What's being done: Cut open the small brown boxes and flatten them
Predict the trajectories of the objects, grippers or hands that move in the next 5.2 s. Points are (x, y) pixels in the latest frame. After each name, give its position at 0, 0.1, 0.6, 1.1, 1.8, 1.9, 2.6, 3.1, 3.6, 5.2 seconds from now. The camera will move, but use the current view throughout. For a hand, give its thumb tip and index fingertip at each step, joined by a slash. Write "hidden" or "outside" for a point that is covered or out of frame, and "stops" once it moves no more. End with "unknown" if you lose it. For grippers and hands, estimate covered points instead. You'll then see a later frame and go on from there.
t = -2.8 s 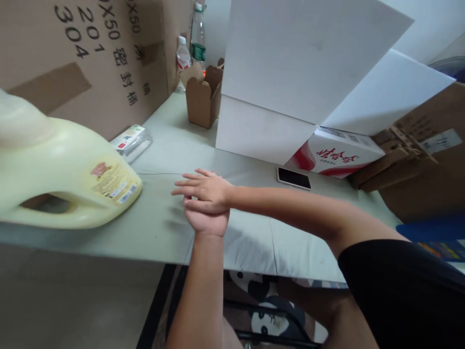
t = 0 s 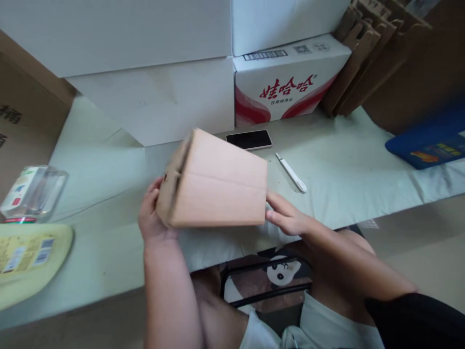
white utility knife: (291, 173) (291, 173) (291, 173) (291, 173) (292, 168) (295, 170) (327, 229) (293, 240) (312, 240) (302, 186)
small brown cardboard box: (214, 181) (199, 158) (243, 176) (208, 197) (262, 204) (260, 207) (211, 221) (215, 210) (216, 212) (244, 215)
left hand: (157, 184)/(165, 179) (170, 180)/(180, 179) (233, 210)/(236, 228) (200, 186)/(196, 176) (238, 223)/(246, 202) (236, 221)/(245, 201) (238, 224)/(243, 206) (238, 226)/(246, 204) (238, 228)/(246, 205) (173, 218)/(194, 199)
right hand: (265, 215)/(245, 187) (261, 222)/(246, 184) (284, 186)/(274, 173) (261, 196)/(252, 187) (293, 183)/(288, 167) (297, 182)/(293, 166) (317, 241)/(306, 234) (274, 234)/(264, 225) (284, 231)/(271, 228) (263, 224)/(270, 181)

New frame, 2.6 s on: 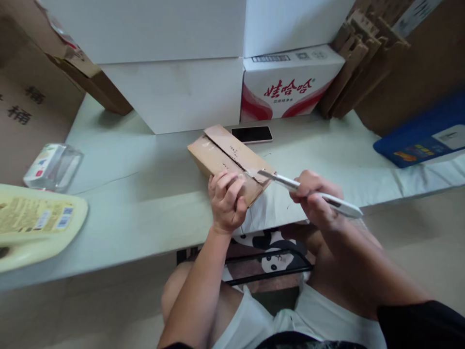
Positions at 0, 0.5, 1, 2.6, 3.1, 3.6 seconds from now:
white utility knife: (312, 194) (287, 209) (303, 208) (283, 184) stops
small brown cardboard box: (229, 165) (231, 165) (230, 166) (237, 167) (248, 161) (243, 159)
left hand: (240, 197)/(246, 181) (241, 198)/(248, 181) (241, 198)/(247, 183) (184, 191)/(201, 179) (191, 180)/(199, 181) (196, 183)/(204, 169)
right hand: (304, 199)/(295, 198) (271, 204)/(263, 194) (279, 199)/(268, 198) (261, 200)/(268, 166) (267, 186)/(277, 159) (276, 176)/(273, 168)

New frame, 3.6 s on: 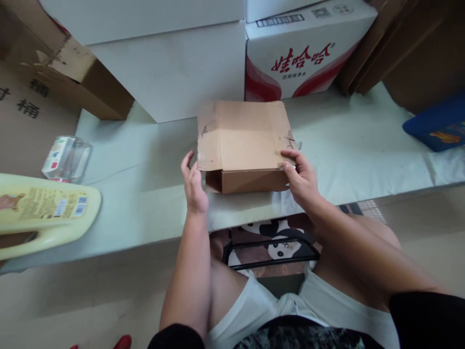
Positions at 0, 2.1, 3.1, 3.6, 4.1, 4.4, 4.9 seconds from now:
small brown cardboard box: (246, 145) (374, 94) (456, 9) (435, 15) (373, 32) hidden hidden
small brown cardboard box: (91, 82) (91, 82) (91, 82) (91, 82) (91, 82) (91, 82) (79, 113)
left hand: (196, 172)/(205, 157) (173, 164)/(178, 162) (204, 157)/(204, 161) (215, 154)/(217, 158) (172, 166)/(164, 159) (145, 174)/(157, 171) (116, 186)/(122, 182)
right hand: (282, 163)/(279, 155) (358, 167)/(358, 184) (425, 44)/(430, 43) (435, 22)/(439, 22) (174, 118)/(167, 121) (100, 116)/(73, 104) (92, 136)/(81, 130)

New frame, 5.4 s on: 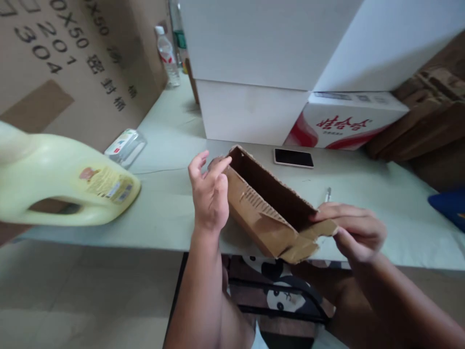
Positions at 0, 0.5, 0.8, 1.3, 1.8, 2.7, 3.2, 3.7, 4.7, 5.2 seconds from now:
white utility knife: (328, 196) (328, 196) (328, 196) (328, 196) (328, 196) (328, 196) (326, 202) (365, 213) (338, 226) (356, 233)
small brown cardboard box: (267, 206) (286, 190) (293, 189) (283, 195) (289, 168) (258, 188) (263, 186) (271, 180) stops
left hand: (220, 174)/(230, 162) (241, 168)/(242, 180) (249, 173)/(247, 180) (256, 172)/(263, 173) (245, 169)/(249, 175) (252, 180)/(248, 169) (251, 178)/(255, 171) (278, 205)/(282, 192) (269, 200)/(273, 196) (267, 197)/(272, 195)
right hand: (331, 229)/(319, 238) (343, 205)/(334, 203) (326, 199)/(331, 188) (333, 201)/(318, 192) (325, 210)/(338, 173) (288, 221)/(277, 215) (316, 213)/(318, 205) (372, 228)/(358, 206) (308, 215)/(294, 206) (327, 221)/(308, 218)

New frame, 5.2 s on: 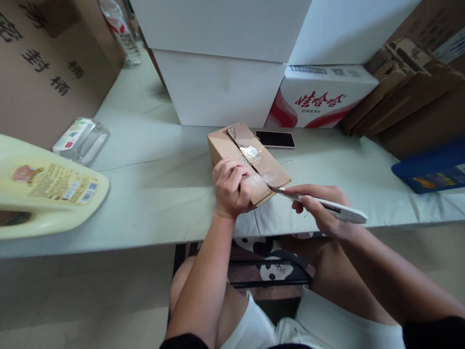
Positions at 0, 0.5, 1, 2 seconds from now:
white utility knife: (325, 206) (317, 196) (314, 186) (314, 186)
small brown cardboard box: (247, 165) (247, 165) (244, 163) (243, 154)
left hand: (245, 182)/(250, 179) (239, 170)/(249, 167) (240, 168)/(244, 166) (251, 183)/(259, 179)
right hand: (301, 198)/(285, 197) (319, 202)/(311, 186) (270, 187)/(268, 165) (268, 175)/(267, 161)

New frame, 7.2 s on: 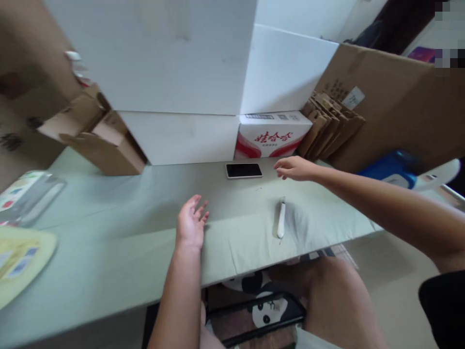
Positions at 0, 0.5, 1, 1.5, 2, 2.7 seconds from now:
small brown cardboard box: (100, 138) (105, 140) (117, 184) (226, 219) (243, 220) (218, 197)
left hand: (195, 201)/(197, 197) (135, 217)/(138, 211) (64, 257)/(52, 265) (165, 208)/(186, 201) (212, 197)/(215, 189) (173, 201)/(177, 195)
right hand: (278, 172)/(274, 173) (106, 168)/(93, 160) (141, 205)/(131, 210) (266, 224)/(258, 226) (279, 230)/(262, 220) (266, 230)/(244, 212)

